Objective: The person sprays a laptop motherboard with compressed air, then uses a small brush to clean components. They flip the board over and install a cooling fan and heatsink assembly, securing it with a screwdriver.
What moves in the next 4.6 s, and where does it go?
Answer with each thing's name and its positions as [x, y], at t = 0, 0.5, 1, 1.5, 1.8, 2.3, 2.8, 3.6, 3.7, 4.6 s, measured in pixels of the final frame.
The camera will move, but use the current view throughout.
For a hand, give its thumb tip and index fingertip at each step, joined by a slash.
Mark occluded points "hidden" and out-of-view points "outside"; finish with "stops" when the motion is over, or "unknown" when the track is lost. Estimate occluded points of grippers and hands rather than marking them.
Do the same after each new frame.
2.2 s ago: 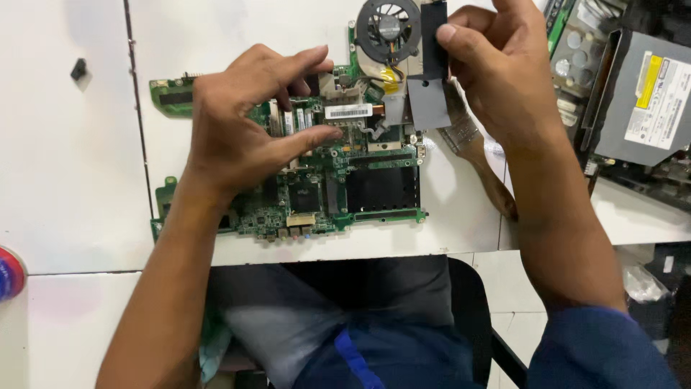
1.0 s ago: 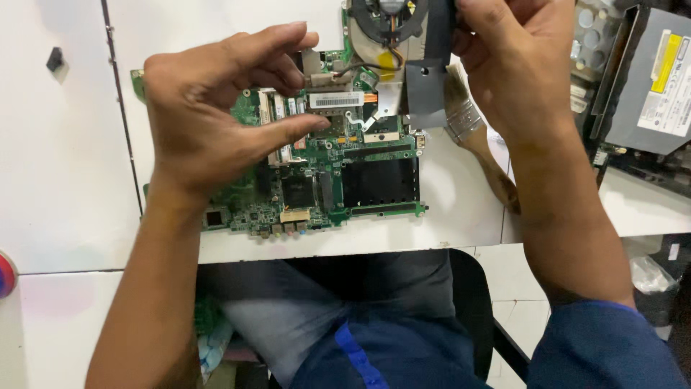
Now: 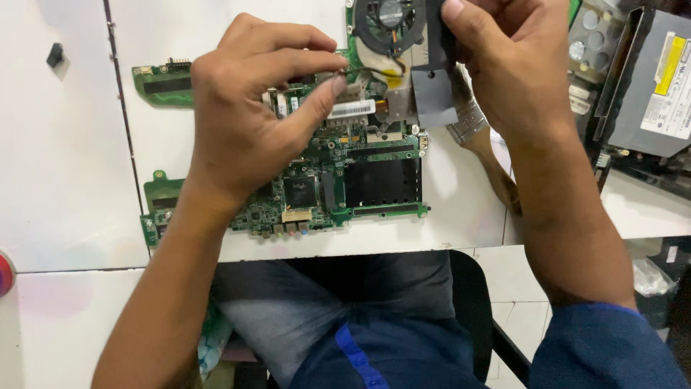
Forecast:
cooling fan and heatsink assembly: [394, 69] [387, 81] [383, 81] [381, 90] [379, 87] [379, 84] [378, 77] stops
left hand: [345, 77]/[344, 62] [336, 87]/[335, 79] [337, 151]/[340, 85] [338, 147]/[340, 97] [343, 149]/[340, 93] [344, 139]/[342, 88] [345, 134]/[341, 83] [349, 131]/[340, 83] [349, 130]/[339, 84] [350, 130]/[343, 89]
right hand: [452, 7]/outside [436, 22]/[429, 0] [426, 46]/[436, 2] [416, 54]/[426, 30] [416, 43]/[424, 24] [416, 31]/[423, 16] [417, 19]/[423, 3] [412, 27]/[421, 6] [412, 26]/[421, 4] [418, 35]/[421, 8]

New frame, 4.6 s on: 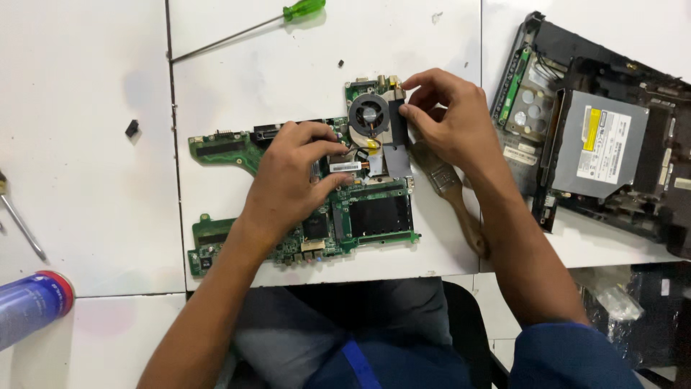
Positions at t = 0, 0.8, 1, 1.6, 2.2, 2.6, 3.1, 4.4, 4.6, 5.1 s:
green-handled screwdriver: [255, 28] [255, 28] [255, 28] [255, 28] [255, 28] [255, 28] [255, 28] [255, 28] [255, 28] [355, 77]
left hand: [351, 180]/[346, 151] [345, 183]/[364, 138] [346, 182]/[365, 138] [344, 180]/[364, 138] [364, 160]/[368, 136] [366, 150]/[365, 144] [387, 167]/[381, 131] [381, 170]/[384, 125] [382, 167]/[382, 126] [384, 165]/[385, 124]
right hand: [401, 111]/[402, 93] [418, 153]/[393, 123] [399, 174]/[384, 134] [388, 122]/[403, 123] [385, 123]/[404, 124] [383, 121]/[405, 120] [385, 121]/[407, 121] [391, 83]/[394, 71] unknown

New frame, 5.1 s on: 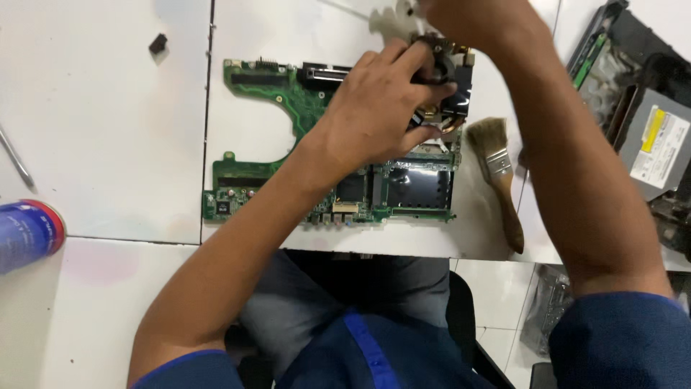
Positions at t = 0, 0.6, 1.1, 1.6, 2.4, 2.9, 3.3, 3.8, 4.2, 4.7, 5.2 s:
green-handled screwdriver: outside [674, 92] [645, 129] [636, 127] [615, 152] [599, 138] [649, 151] [590, 165] [595, 195] [635, 205] [647, 191]
left hand: [438, 136]/[449, 91] [438, 137]/[454, 86] [437, 140]/[450, 92] [437, 139]/[450, 92] [438, 139]/[450, 93] [439, 136]/[451, 92] [437, 132]/[450, 87] [430, 123]/[446, 87] [434, 134]/[444, 94] [435, 130]/[452, 88] [430, 127]/[441, 94]

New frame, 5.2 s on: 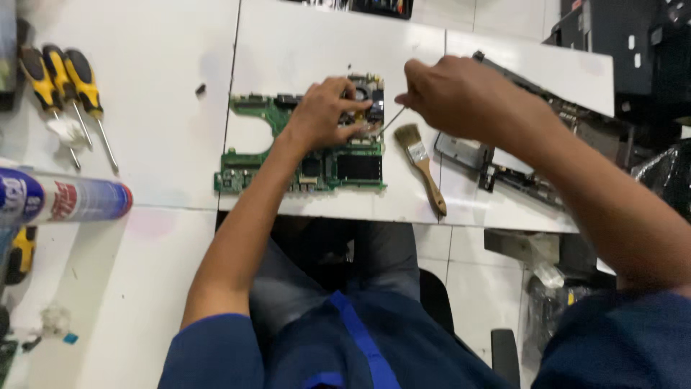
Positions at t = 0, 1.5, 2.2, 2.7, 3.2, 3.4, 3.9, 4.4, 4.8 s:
green-handled screwdriver: [403, 109] [392, 119] [398, 112] [396, 119] [398, 119] [396, 121] [403, 107] [396, 119] [400, 121]
right hand: [412, 97]/[420, 94] [395, 115]/[399, 111] [396, 105]/[401, 101] [400, 111]/[417, 111] [395, 114]/[424, 123] [395, 114]/[405, 101] [399, 98]/[405, 85] [405, 115]/[430, 112] [403, 117]/[424, 119]

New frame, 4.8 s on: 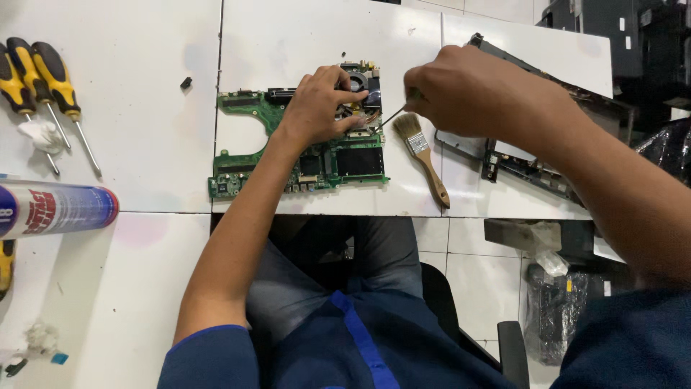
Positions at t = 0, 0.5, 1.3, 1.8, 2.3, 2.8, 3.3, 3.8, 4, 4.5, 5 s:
green-handled screwdriver: [403, 108] [396, 112] [379, 109] [377, 108] [371, 112] [374, 104] [380, 92] [379, 100] [369, 105] hidden hidden
right hand: [407, 103]/[429, 105] [398, 104]/[422, 105] [379, 105]/[387, 99] [377, 103]/[384, 99] [374, 108]/[375, 97] [370, 94]/[388, 88] [375, 73]/[412, 79] [380, 99]/[386, 95] [366, 97]/[392, 89] [363, 118]/[391, 112] [354, 108]/[373, 104]

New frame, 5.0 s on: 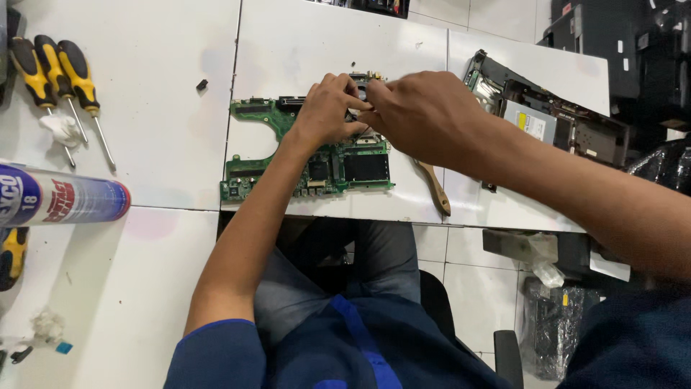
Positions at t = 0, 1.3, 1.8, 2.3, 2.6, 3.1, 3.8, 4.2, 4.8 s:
green-handled screwdriver: hidden [392, 114] [378, 123] [373, 127] [374, 119] [376, 122] [376, 123] [380, 118] [368, 130]
left hand: [366, 125]/[367, 113] [368, 129]/[369, 106] [368, 129]/[368, 108] [367, 126]/[368, 108] [366, 126]/[364, 114] [367, 127]/[366, 112] [355, 115]/[367, 111] [347, 114]/[372, 107] [349, 114]/[366, 112]
right hand: [363, 116]/[381, 112] [398, 115]/[388, 90] [398, 123]/[403, 120] [379, 123]/[396, 114] [370, 116]/[376, 107] [378, 120]/[388, 115] [378, 118]/[396, 111] [383, 116]/[387, 106] [369, 125]/[378, 108]

